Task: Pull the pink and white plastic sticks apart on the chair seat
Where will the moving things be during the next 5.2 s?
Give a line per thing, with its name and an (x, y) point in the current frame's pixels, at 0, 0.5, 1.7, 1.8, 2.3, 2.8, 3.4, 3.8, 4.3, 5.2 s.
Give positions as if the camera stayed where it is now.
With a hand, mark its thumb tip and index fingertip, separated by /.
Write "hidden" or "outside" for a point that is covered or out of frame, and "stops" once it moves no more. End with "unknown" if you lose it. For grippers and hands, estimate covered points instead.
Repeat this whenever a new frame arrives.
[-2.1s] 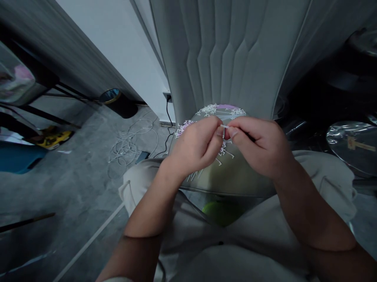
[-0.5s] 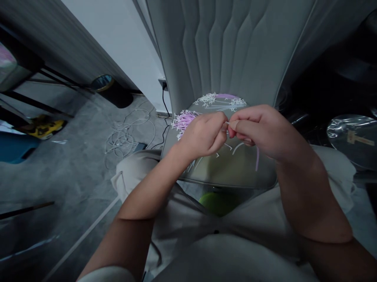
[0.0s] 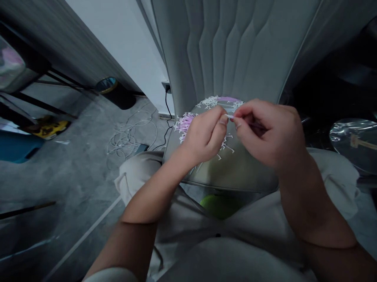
right hand: (237, 123)/(235, 127) (235, 121)/(234, 121) (236, 122)/(233, 122) (235, 121)/(232, 121) (234, 121)/(232, 121) (232, 119)/(231, 118) (233, 121)/(234, 120) (233, 122)/(232, 120) (230, 119)/(231, 118) (232, 121)/(233, 120)

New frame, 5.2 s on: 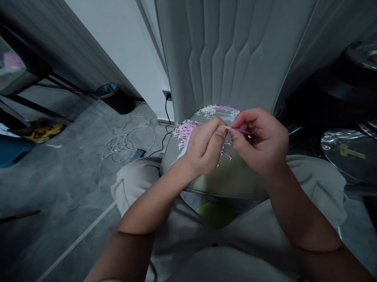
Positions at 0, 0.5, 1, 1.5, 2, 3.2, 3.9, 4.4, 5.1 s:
pink plastic stick: (243, 132) (232, 128) (224, 135) (228, 138) (229, 157) (226, 157) (223, 156) (217, 154) (224, 154)
white plastic stick: hidden hidden hidden (207, 126) hidden hidden (218, 175) (221, 167) (222, 170)
left hand: (225, 128)/(222, 143) (220, 126)/(215, 140) (210, 124)/(207, 139) (197, 122)/(202, 130) (220, 158)/(220, 144) (227, 157)/(225, 154) (223, 155)/(222, 152) (220, 152)/(219, 152) (221, 155)/(220, 155)
right hand: (230, 132)/(231, 132) (229, 135)/(229, 136) (221, 146)/(224, 149) (230, 143)/(231, 149) (235, 148)/(234, 153) (236, 157)/(232, 155) (260, 146)/(258, 147) (251, 156)/(249, 152) (244, 160)/(244, 156)

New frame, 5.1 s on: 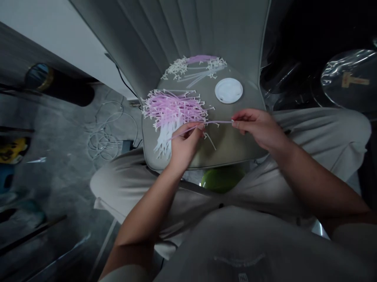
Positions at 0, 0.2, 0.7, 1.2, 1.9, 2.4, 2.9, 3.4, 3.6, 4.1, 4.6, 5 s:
pink plastic stick: (203, 124) (201, 124) (196, 128) (214, 145) (207, 127) (208, 130) (228, 132) stops
white plastic stick: (210, 141) (211, 138) (211, 136) (225, 174) (225, 155) (228, 155) stops
small white T-shaped connector: (233, 121) (233, 120) (237, 120) (258, 99) (226, 129) (229, 127) (232, 122) (238, 117) (240, 115) (259, 104) (265, 106) (253, 109)
left hand: (203, 125)/(202, 125) (200, 124)/(200, 125) (199, 124)/(198, 123) (216, 142)/(214, 140) (225, 131)/(217, 120) (214, 138)/(205, 126) (183, 137)/(177, 128) (187, 141)/(182, 132) (190, 140)/(188, 134) (228, 142)/(228, 135) (238, 130)/(235, 131) (235, 131)/(232, 133)
right hand: (232, 124)/(231, 120) (232, 125)/(231, 120) (235, 121)/(235, 117) (253, 101)/(254, 99) (228, 128)/(227, 126) (227, 128)/(226, 127) (229, 123)/(230, 121) (235, 117)/(234, 115) (238, 116)/(237, 113) (259, 103)/(260, 102) (263, 107)/(261, 103) (253, 110)/(252, 109)

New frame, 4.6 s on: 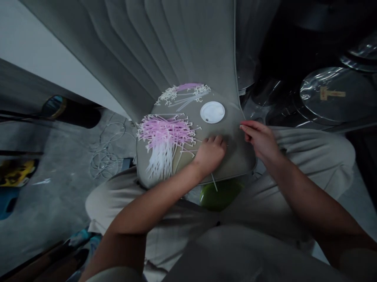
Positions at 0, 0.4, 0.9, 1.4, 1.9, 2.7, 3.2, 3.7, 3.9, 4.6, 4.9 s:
small white T-shaped connector: (241, 127) (234, 130) (232, 135) (231, 141) (228, 119) (218, 106) stops
left hand: (223, 147)/(221, 148) (221, 148)/(219, 150) (229, 144)/(226, 135) (228, 143)/(229, 141) (220, 127)/(220, 122) (220, 120)/(214, 104) (219, 119)/(213, 106) (219, 119)/(213, 105) (219, 119)/(213, 105) stops
right hand: (241, 127)/(240, 123) (234, 128)/(233, 127) (232, 135)/(232, 130) (231, 140)/(228, 141) (228, 122)/(227, 122) (217, 107)/(218, 109) (222, 107)/(220, 108) stops

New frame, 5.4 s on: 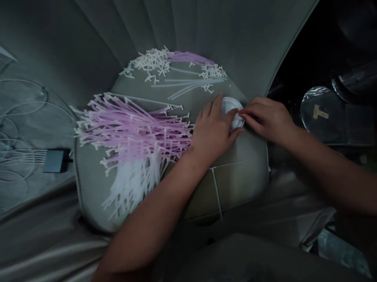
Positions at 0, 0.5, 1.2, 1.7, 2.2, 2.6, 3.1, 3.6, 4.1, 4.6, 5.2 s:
small white T-shaped connector: (239, 113) (236, 112) (246, 111) (238, 116) (238, 116) (242, 110) (237, 112) (235, 113) (248, 105) (243, 107) (243, 116)
right hand: (243, 117)/(237, 116) (241, 116)/(236, 116) (250, 114)/(244, 114) (242, 119)/(237, 119) (243, 118)/(238, 119) (245, 113)/(240, 114) (241, 115)/(237, 116) (238, 115)/(235, 117) (250, 104)/(250, 106) (245, 110)/(242, 110) (245, 117)/(242, 118)

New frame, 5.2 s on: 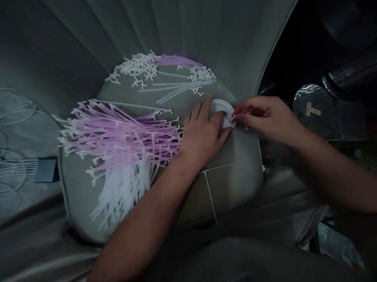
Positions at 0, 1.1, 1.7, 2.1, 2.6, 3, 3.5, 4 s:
small white T-shaped connector: (233, 118) (233, 117) (233, 116) (230, 120) (225, 123) (223, 123) (223, 122) (232, 118)
left hand: (230, 130)/(223, 114) (228, 128)/(223, 117) (225, 129)/(222, 118) (225, 128)/(221, 120) (224, 128)/(220, 122) stops
right hand: (234, 119)/(232, 120) (235, 119)/(233, 118) (233, 120)/(231, 118) (233, 121)/(229, 122) (230, 124)/(226, 124) (229, 126)/(226, 127) (227, 126)/(225, 129) (236, 119)/(231, 119)

